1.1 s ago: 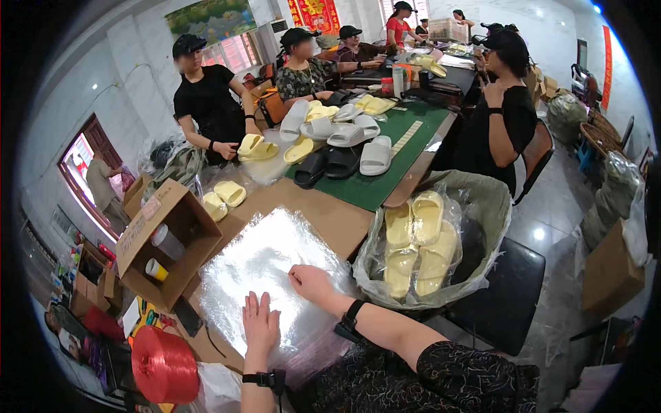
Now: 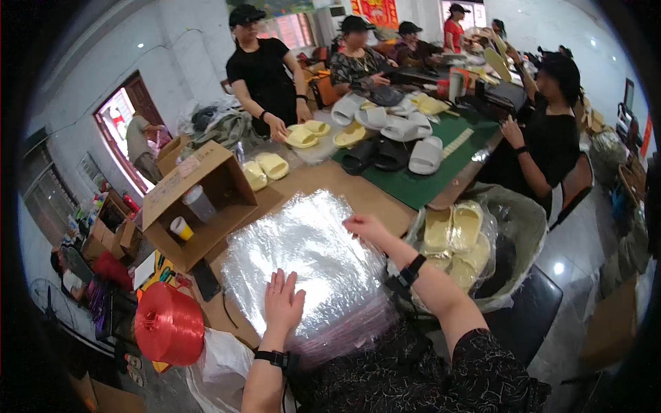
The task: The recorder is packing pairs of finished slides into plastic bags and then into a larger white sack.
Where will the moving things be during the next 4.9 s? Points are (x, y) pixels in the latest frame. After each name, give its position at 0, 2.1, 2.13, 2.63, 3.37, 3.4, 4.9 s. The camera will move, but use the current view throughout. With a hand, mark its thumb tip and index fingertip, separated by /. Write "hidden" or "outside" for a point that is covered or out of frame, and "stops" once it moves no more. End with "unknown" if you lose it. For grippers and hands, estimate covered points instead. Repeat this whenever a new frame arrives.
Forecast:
light grey slide: (426, 155) (426, 155) (426, 155) (384, 211) (292, 262) (292, 272) (289, 278)
light grey slide: (407, 128) (381, 181) (384, 180) (384, 183) (326, 232) (323, 240) (310, 264)
right hand: (344, 225)/(342, 226) (365, 187)/(369, 179) (368, 185)/(372, 174) (384, 199)/(390, 184) (309, 243)/(322, 233) (305, 252)/(318, 240) (325, 394)/(214, 349)

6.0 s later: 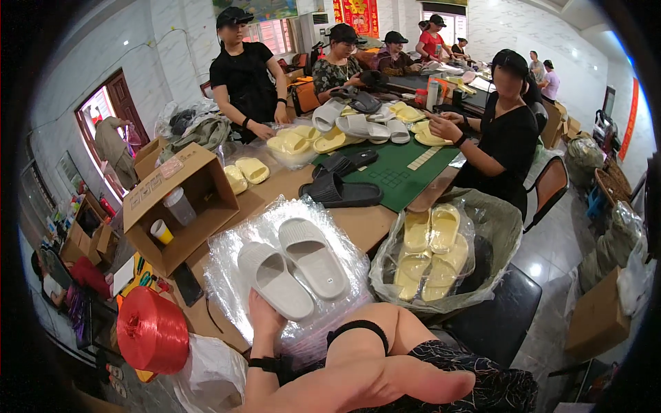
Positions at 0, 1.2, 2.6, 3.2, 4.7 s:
light grey slide: (313, 258) (313, 258) (309, 251) (303, 246) (296, 234)
right hand: (499, 364)/outside (434, 312)/(217, 372) (285, 275)/(297, 252) (277, 262)/(288, 250) (277, 249)/(282, 242)

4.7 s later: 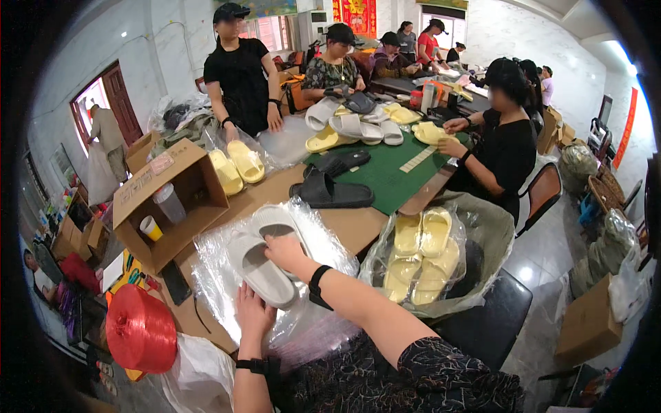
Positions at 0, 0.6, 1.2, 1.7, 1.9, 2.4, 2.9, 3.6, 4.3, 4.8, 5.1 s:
light grey slide: (261, 269) (260, 272) (258, 266) (290, 269) (323, 269) (360, 260) (344, 282) (345, 285) (368, 259) (332, 306) (318, 336)
light grey slide: (284, 235) (279, 235) (281, 237) (315, 232) (350, 234) (390, 226) (364, 240) (364, 239) (397, 218) (344, 245) (316, 286)
clear plastic bag: (275, 274) (275, 274) (275, 274) (275, 274) (275, 274) (250, 281) (236, 287) (236, 295) (248, 291) stops
left hand: (273, 300)/(260, 283) (272, 299)/(259, 282) (273, 298)/(260, 281) (272, 292)/(257, 276) (275, 290)/(256, 269) (296, 316)/(284, 295) (284, 315)/(278, 298) (289, 306)/(270, 289) (269, 296)/(276, 290) (269, 293)/(272, 293) (261, 289)/(267, 284)
right hand: (265, 250)/(270, 243) (261, 251)/(270, 242) (261, 249)/(270, 244) (310, 258)/(314, 256) (344, 265)/(346, 260) (384, 256)/(381, 249) (367, 277)/(365, 268) (368, 276)/(367, 270) (392, 253)/(391, 246) (358, 296)/(357, 288) (340, 318)/(338, 309)

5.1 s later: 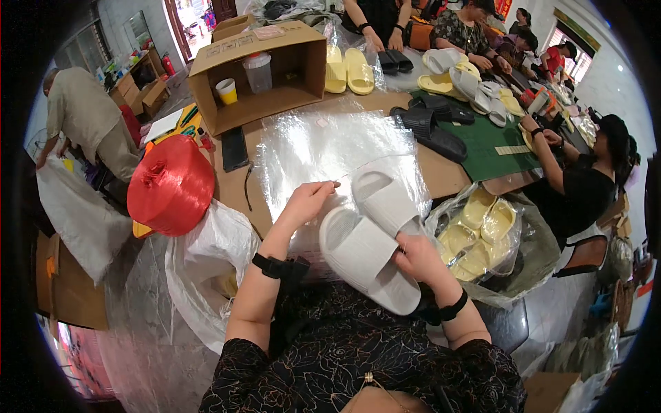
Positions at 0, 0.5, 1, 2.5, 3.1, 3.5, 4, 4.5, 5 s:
light grey slide: (367, 258) (364, 258) (332, 186) (317, 154) (147, 237) hidden hidden hidden hidden
light grey slide: (388, 209) (395, 201) (378, 170) (355, 156) (188, 233) (231, 284) hidden hidden hidden
clear plastic bag: (339, 176) (339, 181) (347, 188) (337, 170) (176, 250) (226, 289) hidden hidden hidden
left hand: (332, 185)/(338, 184) (365, 219)/(378, 202) (368, 253)/(388, 240) (340, 144)/(333, 144) (186, 263)/(178, 260) (234, 302)/(228, 303) (223, 277)/(226, 285) (245, 342)/(240, 339) (260, 231)/(251, 211)
right hand: (395, 251)/(397, 241) (381, 234)/(389, 230) (350, 190)/(355, 189) (388, 187)/(382, 183) (393, 181)/(389, 177) (394, 182)/(388, 178) (394, 182)/(389, 178) (385, 179)/(379, 175) (393, 186)/(389, 183)

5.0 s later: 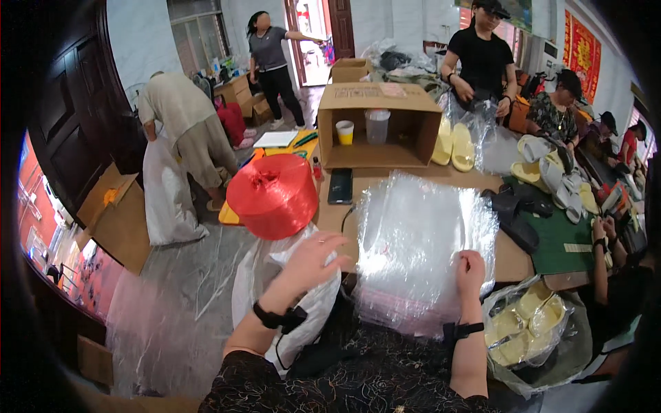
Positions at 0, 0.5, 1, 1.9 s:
left hand: (345, 261)/(343, 242) (404, 237)/(396, 214) (352, 187)/(333, 176) (348, 186)/(325, 174)

